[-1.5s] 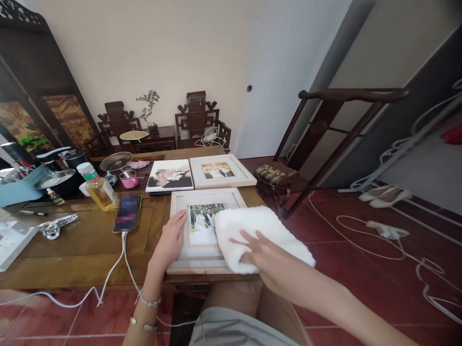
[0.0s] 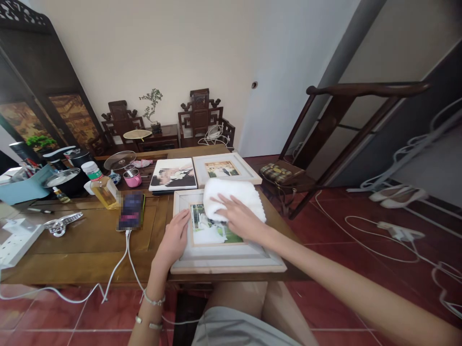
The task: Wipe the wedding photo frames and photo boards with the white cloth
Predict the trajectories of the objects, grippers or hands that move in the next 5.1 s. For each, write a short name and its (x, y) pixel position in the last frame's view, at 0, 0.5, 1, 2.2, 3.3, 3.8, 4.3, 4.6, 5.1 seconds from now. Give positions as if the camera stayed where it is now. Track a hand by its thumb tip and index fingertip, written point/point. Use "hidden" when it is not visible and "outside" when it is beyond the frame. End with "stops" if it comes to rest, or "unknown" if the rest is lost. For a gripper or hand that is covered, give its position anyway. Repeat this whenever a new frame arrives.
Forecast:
white fluffy cloth: (233, 201) (242, 249) (219, 199) (206, 203) (228, 182) (206, 195) (245, 189) (244, 190) (276, 239)
left hand: (186, 225)/(194, 213) (187, 224)/(193, 213) (187, 225)/(191, 210) (185, 221)/(182, 203) (193, 227)/(195, 214) stops
right hand: (235, 221)/(213, 215) (249, 274)/(227, 284) (220, 219)/(200, 214) (197, 224)/(188, 220) (234, 199)/(219, 194) (208, 209)/(197, 209) (246, 200)/(234, 202) (240, 204)/(228, 202) (275, 264)/(252, 263)

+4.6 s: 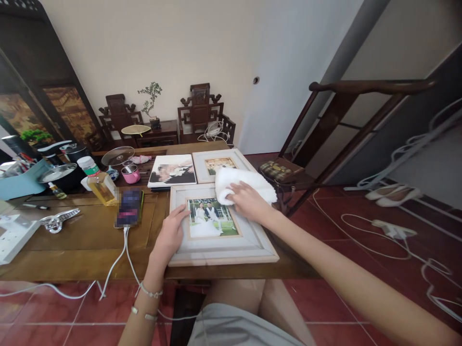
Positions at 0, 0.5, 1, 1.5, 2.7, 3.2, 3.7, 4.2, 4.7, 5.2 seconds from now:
white fluffy cloth: (244, 187) (276, 237) (248, 184) (276, 234) (274, 238) (247, 235) (248, 237) (216, 221) (212, 245) (237, 221)
left hand: (178, 224)/(192, 212) (177, 225)/(192, 212) (179, 222)/(189, 207) (178, 223)/(187, 206) (179, 223)/(188, 206) (179, 224)/(189, 207) (179, 222)/(189, 207) (185, 215)/(186, 203) (182, 212)/(183, 200) (188, 221)/(192, 208)
right hand: (240, 201)/(228, 199) (275, 262)/(252, 261) (249, 202)/(235, 202) (279, 257)/(256, 258) (267, 261)/(246, 259) (241, 264)/(225, 260) (237, 265)/(222, 262) (209, 245)/(197, 242) (197, 281)/(191, 270) (240, 244)/(220, 242)

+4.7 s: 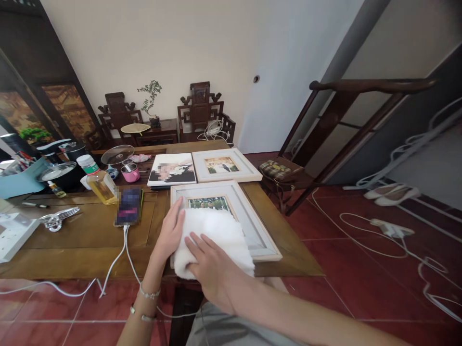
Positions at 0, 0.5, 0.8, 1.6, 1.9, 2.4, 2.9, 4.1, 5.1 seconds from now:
white fluffy cloth: (212, 243) (236, 219) (203, 177) (251, 186) (253, 192) (278, 236) (247, 191) (249, 199) (244, 201)
left hand: (182, 210)/(183, 199) (188, 219)/(191, 207) (184, 224)/(195, 214) (177, 222)/(193, 214) (177, 224)/(193, 215) (182, 224)/(193, 210) stops
right hand: (197, 278)/(191, 268) (240, 242)/(220, 241) (208, 198)/(190, 194) (254, 197)/(238, 197) (252, 206)/(236, 206) (272, 256)/(250, 252) (241, 209)/(229, 203) (248, 219)/(231, 214) (244, 224)/(225, 216)

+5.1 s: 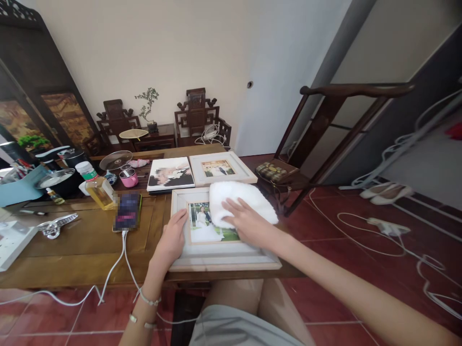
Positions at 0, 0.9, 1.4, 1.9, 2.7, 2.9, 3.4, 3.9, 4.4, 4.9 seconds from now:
white fluffy cloth: (241, 204) (233, 194) (251, 254) (228, 189) (235, 191) (226, 188) (252, 257) (228, 191) (238, 258) (217, 195)
right hand: (241, 226)/(222, 219) (232, 213)/(215, 206) (257, 292)/(221, 281) (227, 207)/(209, 200) (241, 204)/(220, 201) (230, 200)/(211, 198) (263, 297)/(227, 287) (234, 209)/(210, 201) (256, 298)/(213, 287) (223, 211)/(200, 208)

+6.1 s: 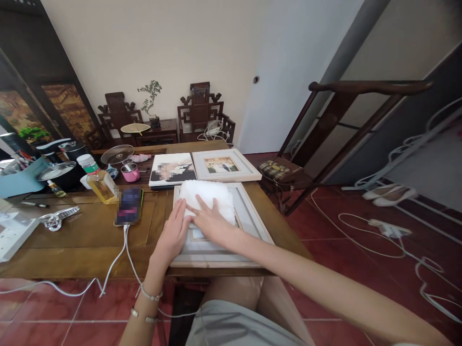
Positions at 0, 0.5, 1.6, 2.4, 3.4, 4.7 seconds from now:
white fluffy cloth: (207, 203) (224, 217) (257, 190) (275, 215) (290, 242) (233, 231)
left hand: (189, 217)/(187, 200) (187, 220)/(191, 205) (179, 226)/(195, 217) (180, 222)/(193, 212) (181, 219)/(191, 204) (180, 220)/(191, 205)
right hand: (204, 224)/(188, 223) (235, 240)/(205, 238) (258, 204)/(237, 205) (280, 239)/(247, 231) (287, 273)/(252, 262) (240, 260)/(217, 262)

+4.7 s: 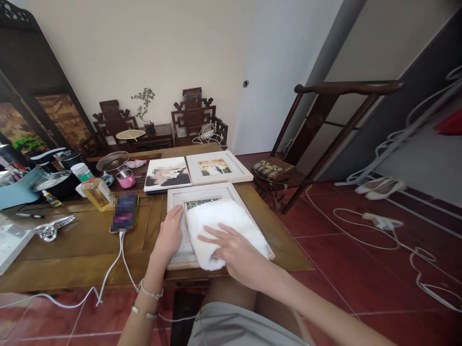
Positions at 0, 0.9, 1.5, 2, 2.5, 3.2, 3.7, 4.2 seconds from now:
white fluffy cloth: (226, 232) (206, 232) (211, 238) (217, 178) (200, 192) (238, 188) (270, 232) (238, 192)
left hand: (175, 224)/(185, 208) (178, 211)/(182, 205) (185, 218)/(184, 204) (186, 221)/(189, 208) (178, 227)/(191, 214) (176, 225)/(190, 215) stops
right hand: (233, 260)/(211, 264) (200, 265)/(187, 261) (207, 274)/(191, 272) (227, 199)/(207, 189) (202, 203)/(188, 205) (244, 202)/(224, 199) (265, 254)/(243, 250) (233, 207)/(220, 198)

